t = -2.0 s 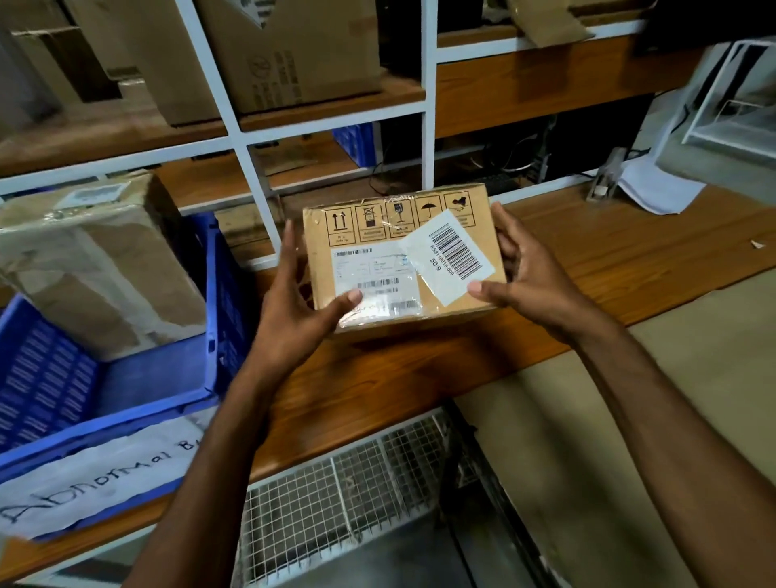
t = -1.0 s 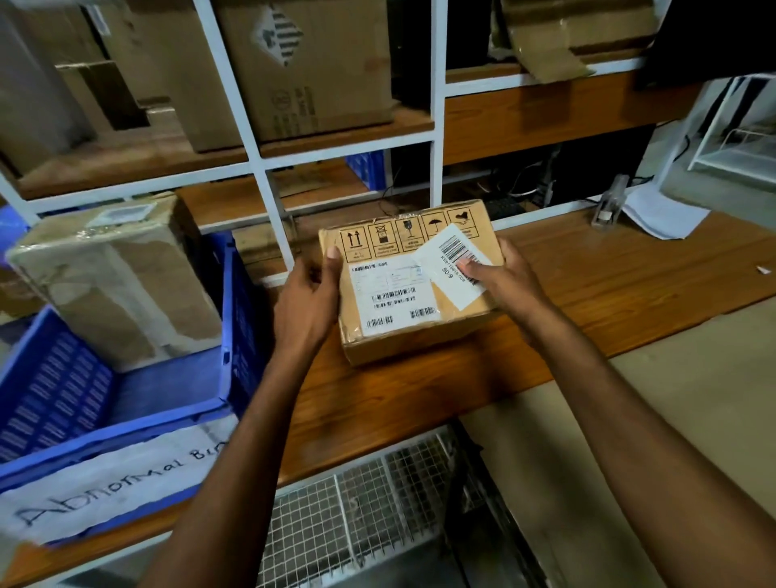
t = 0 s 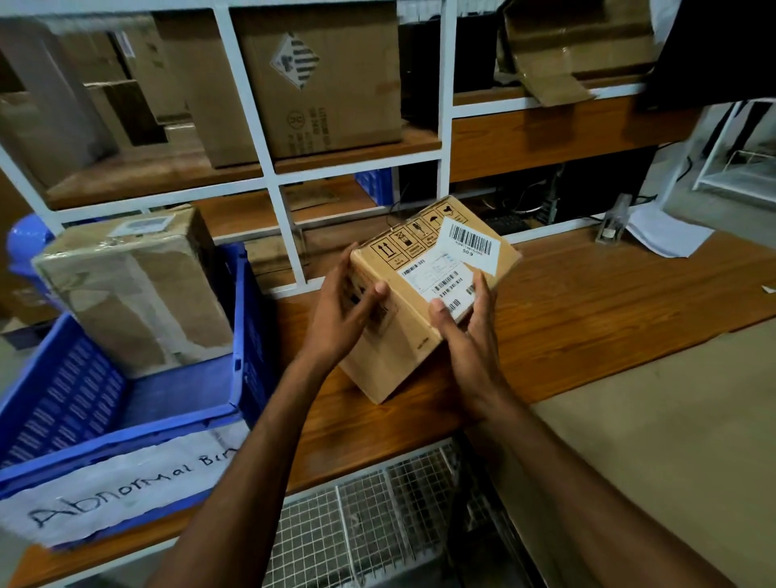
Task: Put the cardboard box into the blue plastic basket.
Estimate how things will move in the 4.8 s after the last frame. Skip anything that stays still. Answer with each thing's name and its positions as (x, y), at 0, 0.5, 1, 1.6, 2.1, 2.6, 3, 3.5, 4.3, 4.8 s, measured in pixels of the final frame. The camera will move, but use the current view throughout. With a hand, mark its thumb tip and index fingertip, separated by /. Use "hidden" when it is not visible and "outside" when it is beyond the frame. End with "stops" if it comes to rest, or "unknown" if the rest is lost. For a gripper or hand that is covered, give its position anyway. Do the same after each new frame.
torn PICO cardboard box: (418, 295) (401, 324) (401, 303) (399, 288) (398, 278) (396, 274) (393, 265) (391, 257) (425, 278) (465, 290)
left hand: (387, 284)/(354, 242) (358, 220)/(341, 222) (379, 245)/(338, 226) (374, 266)/(351, 257) (381, 273)/(354, 268) (393, 297)/(349, 274) (373, 297)/(343, 291) (383, 299)/(359, 291) (366, 290)/(355, 286) (362, 268)/(388, 278)
right hand: (435, 300)/(476, 266) (426, 220)/(446, 208) (414, 243)/(443, 230) (421, 264)/(431, 259) (416, 267)/(434, 264) (408, 313)/(432, 276) (435, 293)/(437, 289) (422, 298)/(437, 288) (426, 316)/(477, 265) (490, 294)/(548, 286)

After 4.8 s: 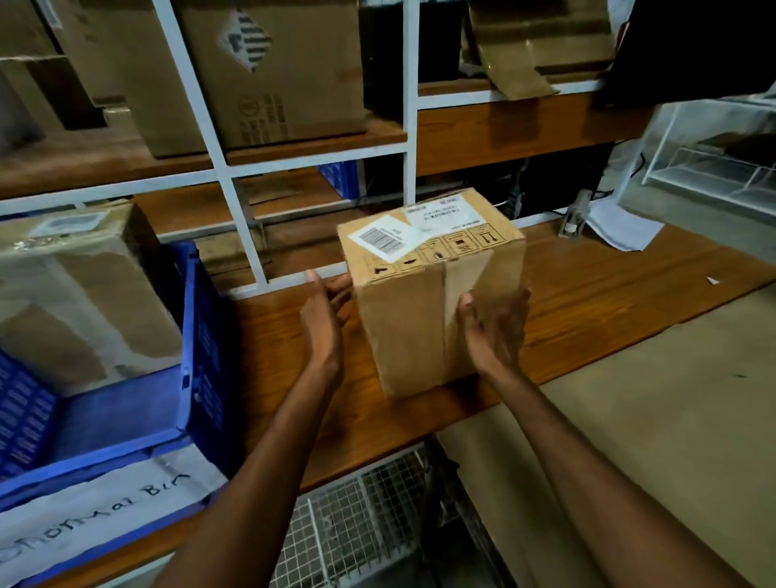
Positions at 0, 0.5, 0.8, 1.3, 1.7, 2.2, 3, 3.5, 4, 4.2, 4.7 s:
torn PICO cardboard box: (434, 291) (420, 292) (405, 311) (402, 298) (399, 291) (403, 298) (418, 314) (408, 322) (395, 326) (378, 316) (254, 216)
left hand: (324, 271)/(353, 281) (357, 244)/(333, 236) (377, 226)/(353, 230) (358, 226)/(333, 210) (362, 257)/(344, 247) (399, 283)/(335, 244) (323, 260)/(339, 266) (318, 271)/(317, 275) (300, 290)/(315, 298) (283, 302)/(317, 298) (84, 262)/(165, 253)
right hand: (460, 296)/(517, 285) (406, 281)/(467, 248) (440, 237)/(457, 235) (424, 222)/(431, 224) (423, 254)/(436, 259) (388, 291)/(453, 209) (425, 266)/(485, 229) (489, 297)/(495, 285) (414, 424)/(477, 343) (415, 406)/(466, 327) (346, 301)/(370, 216)

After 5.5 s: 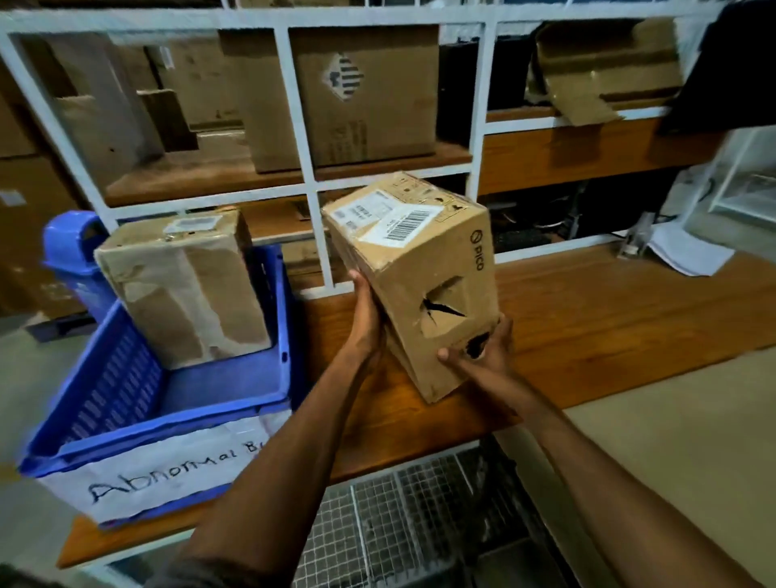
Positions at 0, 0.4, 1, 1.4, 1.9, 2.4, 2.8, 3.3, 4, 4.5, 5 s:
torn PICO cardboard box: (415, 279) (443, 306) (416, 306) (393, 236) (192, 234) (200, 262) (210, 307) (208, 312) (211, 326) (214, 327) (196, 325)
left hand: (355, 268)/(384, 266) (370, 304)/(382, 313) (409, 336)/(353, 314) (307, 243)/(248, 203) outside (55, 319)/(13, 265) (76, 347)/(67, 318) (65, 355)/(64, 338) (74, 343)/(62, 320) (88, 337)/(82, 314) (77, 342)/(59, 320)
right hand: (435, 354)/(485, 313) (424, 404)/(454, 379) (456, 294)/(477, 281) (425, 220)/(462, 189) (174, 275)/(230, 224) (203, 315)/(252, 271) (197, 348)/(246, 311) (215, 357)/(251, 319) (217, 359)/(250, 330) (229, 353)/(250, 350) (214, 359)/(248, 330)

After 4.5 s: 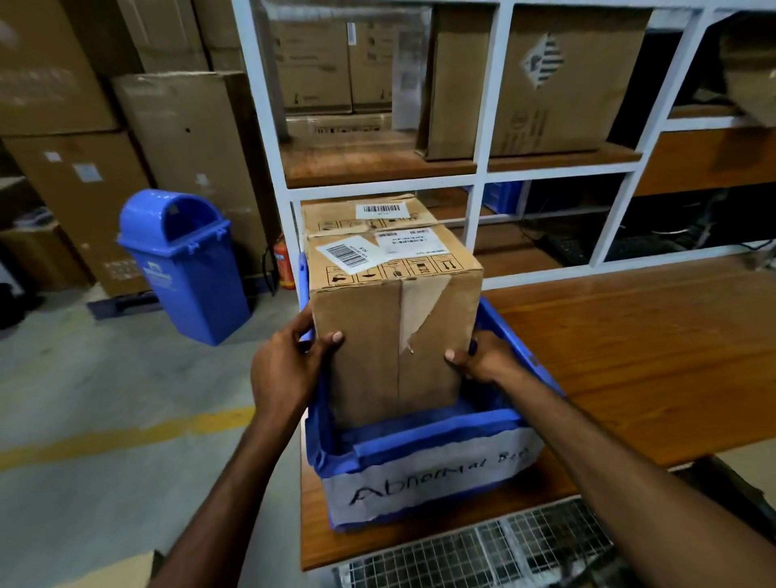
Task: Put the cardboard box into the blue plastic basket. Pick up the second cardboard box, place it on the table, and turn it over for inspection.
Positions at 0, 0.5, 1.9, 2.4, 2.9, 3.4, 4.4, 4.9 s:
torn PICO cardboard box: (393, 321) (383, 319) (357, 316) stops
intact taped cardboard box: (121, 573) (121, 573) (121, 573) outside outside outside (653, 360) (612, 348)
left hand: (336, 327)/(319, 302) (338, 333)/(310, 307) outside outside outside outside (751, 308)/(684, 283) (702, 248)/(650, 239)
right hand: (442, 352)/(452, 348) (445, 358)/(462, 328) outside/(82, 560) outside/(104, 559) outside outside outside outside

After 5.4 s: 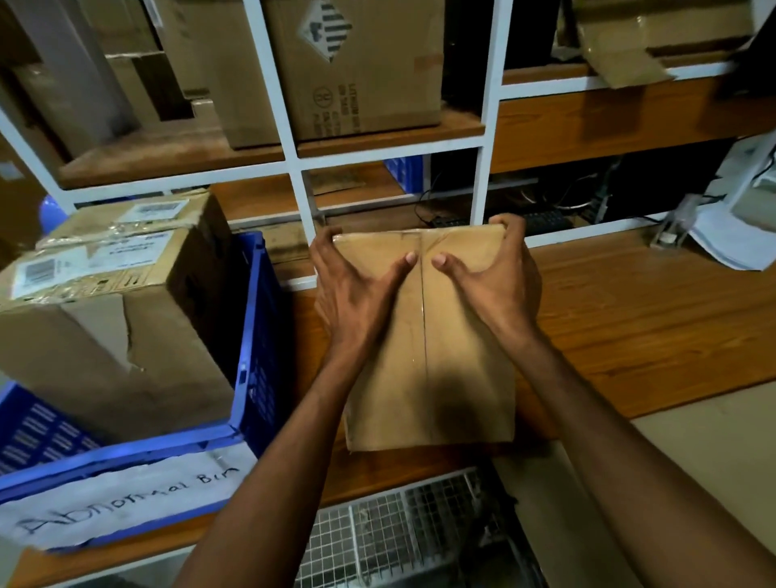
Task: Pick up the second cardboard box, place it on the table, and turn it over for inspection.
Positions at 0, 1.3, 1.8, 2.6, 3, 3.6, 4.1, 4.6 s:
intact taped cardboard box: (427, 337) (427, 342) (425, 339) (422, 331) (424, 331) (424, 321) (424, 321) (420, 311)
left hand: (417, 255)/(339, 224) (415, 273)/(332, 233) (340, 264)/(326, 229) (415, 304)/(331, 265) (347, 304)/(334, 289) (381, 313)/(343, 311) (420, 346)/(340, 314) (363, 345)/(346, 337)
right hand: (436, 257)/(493, 219) (443, 285)/(503, 220) (495, 257)/(496, 249) (427, 307)/(505, 263) (472, 294)/(492, 284) (462, 305)/(489, 301) (436, 346)/(502, 298) (464, 334)/(485, 320)

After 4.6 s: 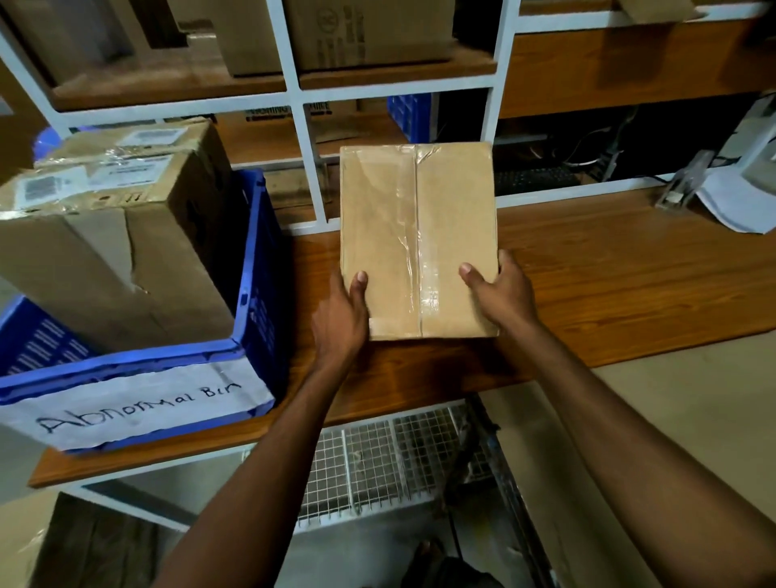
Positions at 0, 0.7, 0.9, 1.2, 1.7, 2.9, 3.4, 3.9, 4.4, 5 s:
intact taped cardboard box: (418, 241) (416, 239) (416, 240) (416, 241) (417, 243) (437, 242) (434, 233) (428, 223) (433, 224) (434, 226)
left hand: (361, 274)/(345, 268) (386, 281)/(346, 267) (404, 285)/(347, 256) (410, 293)/(351, 245) (359, 283)/(337, 257) (421, 196)/(360, 156) (380, 199)/(344, 188) (354, 181)/(340, 173) (416, 205)/(342, 165) (422, 219)/(342, 163)
right hand: (459, 268)/(482, 258) (452, 274)/(485, 266) (436, 284)/(485, 263) (438, 293)/(486, 253) (487, 275)/(491, 260) (457, 191)/(522, 161) (473, 198)/(497, 190) (511, 178)/(500, 197) (458, 200)/(508, 191) (459, 241)/(509, 180)

